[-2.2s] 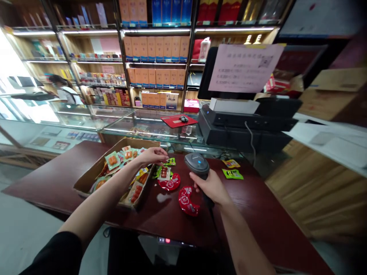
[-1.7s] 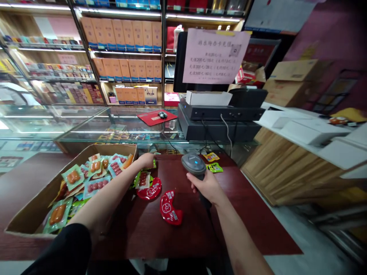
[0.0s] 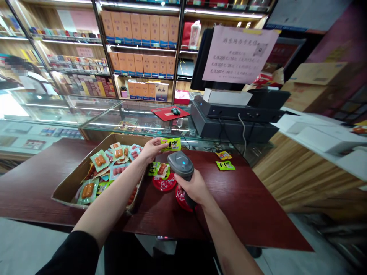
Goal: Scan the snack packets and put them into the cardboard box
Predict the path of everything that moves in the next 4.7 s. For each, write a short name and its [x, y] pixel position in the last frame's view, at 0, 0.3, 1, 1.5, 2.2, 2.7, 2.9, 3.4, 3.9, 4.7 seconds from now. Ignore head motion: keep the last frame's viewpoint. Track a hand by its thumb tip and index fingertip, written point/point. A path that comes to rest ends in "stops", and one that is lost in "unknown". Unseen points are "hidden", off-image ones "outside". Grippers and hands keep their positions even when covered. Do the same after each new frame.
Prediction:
gray handheld barcode scanner: [181, 165] [181, 165] [176, 167] [176, 166] [221, 166] [217, 171] [214, 171] [202, 166] [198, 164] [197, 155]
lime green snack packet: [171, 144] [171, 145] [127, 146] hidden hidden hidden hidden hidden hidden hidden
yellow packet of small red sausages: [162, 170] [162, 170] [162, 170] [162, 170] [176, 168] [186, 166] [187, 163] [179, 150] [181, 144] [179, 135]
left hand: [170, 145]/[166, 142] [170, 145]/[167, 142] [125, 146]/[122, 144] [115, 145]/[113, 144] [173, 172]/[166, 168] [186, 174]/[185, 165] [189, 164]/[183, 164] [181, 149]/[180, 146] [181, 143]/[178, 140] [177, 134]/[174, 131]
right hand: [174, 176]/[178, 179] [175, 175]/[178, 181] [169, 178]/[173, 182] [169, 177]/[172, 180] [213, 175]/[214, 179] [210, 179]/[213, 183] [208, 181]/[212, 179] [198, 176]/[199, 171] [192, 173]/[193, 169] [191, 164]/[191, 162]

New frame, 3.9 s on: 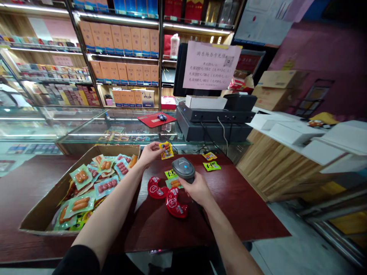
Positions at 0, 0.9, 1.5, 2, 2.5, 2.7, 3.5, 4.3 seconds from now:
gray handheld barcode scanner: [183, 169] [182, 160] [177, 161] [173, 163] [204, 166] [204, 170] [196, 172] [178, 158]
yellow packet of small red sausages: [166, 150] [162, 143] [93, 151] hidden hidden hidden hidden hidden
lime green snack packet: [171, 174] [171, 174] [171, 174] [171, 174] [171, 174] [171, 174] [172, 158] [163, 148]
left hand: [166, 149]/[163, 146] [161, 141]/[158, 138] [93, 150]/[91, 148] [117, 151]/[117, 149] [177, 158]/[174, 157] [174, 167]/[171, 165] [172, 161]/[170, 159] [162, 148]/[162, 146]
right hand: [179, 178]/[180, 174] [176, 170]/[177, 167] unknown

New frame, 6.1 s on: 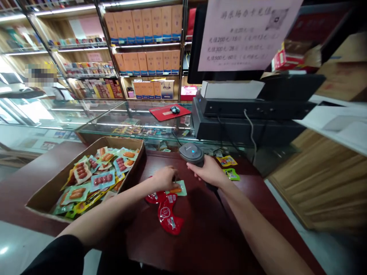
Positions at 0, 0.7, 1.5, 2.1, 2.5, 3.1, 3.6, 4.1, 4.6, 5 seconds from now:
gray handheld barcode scanner: [192, 154] [191, 159] [184, 165] [184, 165] [183, 166] [181, 167] [187, 163] [191, 160] [188, 162] [188, 162]
green packet with orange sausages: hidden [165, 156] [166, 152] [167, 152] [147, 146] hidden hidden hidden hidden hidden
red curved sausage packet: [153, 198] [153, 198] [153, 198] [153, 198] [153, 198] [153, 198] [151, 191] [168, 161] [169, 153] [169, 154]
right hand: [188, 165]/[191, 165] [187, 170]/[190, 170] [180, 175]/[183, 176] [180, 176]/[182, 174] [178, 177]/[182, 176] [177, 178]/[182, 179] [183, 175]/[186, 175] [187, 170]/[191, 172] [184, 172]/[187, 174] [184, 172]/[188, 174]

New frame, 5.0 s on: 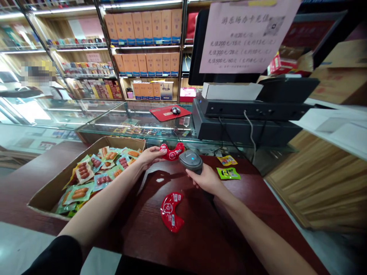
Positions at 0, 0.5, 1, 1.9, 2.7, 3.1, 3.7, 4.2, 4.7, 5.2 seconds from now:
red curved sausage packet: [172, 153] [172, 152] [157, 143] [125, 154] stops
red curved sausage packet: [170, 211] [170, 211] [170, 211] [170, 211] [170, 212] [173, 182] [170, 153] [170, 153] [164, 148] [103, 147]
left hand: [167, 152]/[161, 151] [166, 152]/[162, 151] [150, 143]/[146, 143] [150, 146]/[147, 147] [175, 205]/[176, 195] [175, 176]/[172, 174] [167, 153]/[160, 151] [167, 153]/[160, 151] [161, 148]/[153, 148] [90, 143]/[86, 143]

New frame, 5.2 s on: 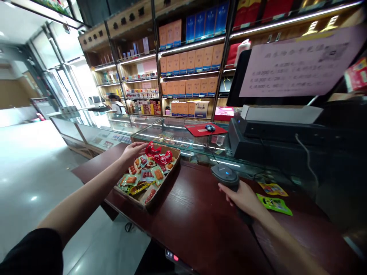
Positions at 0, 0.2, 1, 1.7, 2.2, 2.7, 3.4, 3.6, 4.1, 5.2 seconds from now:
gray handheld barcode scanner: [225, 176] [223, 176] [261, 186] [309, 197] [234, 162] [215, 152] [199, 156] [195, 154] [256, 169] [361, 226]
red curved sausage packet: [152, 150] [155, 167] stops
yellow-orange snack packet: [272, 189] [272, 189] [272, 189] [259, 187] [221, 150] [203, 147] [159, 142] hidden hidden hidden
lime green snack packet: [274, 204] [274, 204] [274, 204] [274, 204] [274, 204] [274, 204] [274, 204] [274, 204] hidden [264, 198]
left hand: [148, 145]/[144, 144] [148, 142]/[145, 142] [275, 181]/[266, 178] [259, 190]/[255, 187] [222, 154]/[217, 153] [203, 150]/[202, 148] [156, 139]/[156, 139] [151, 140]/[152, 139] [225, 158]/[222, 157] [272, 202]/[264, 194]

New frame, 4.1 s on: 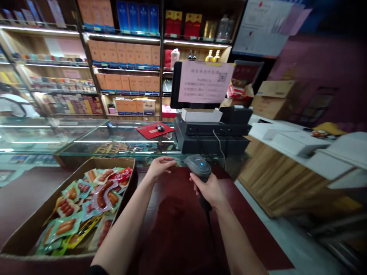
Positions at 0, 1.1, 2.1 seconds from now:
gray handheld barcode scanner: [198, 167] [246, 186] [175, 174]
lime green snack packet: hidden [205, 181] [165, 161]
left hand: [177, 162]/[174, 160] [209, 183]/[204, 178] [166, 166]/[164, 160]
right hand: [190, 173]/[191, 180] [237, 189]/[236, 196] [167, 182]/[169, 187]

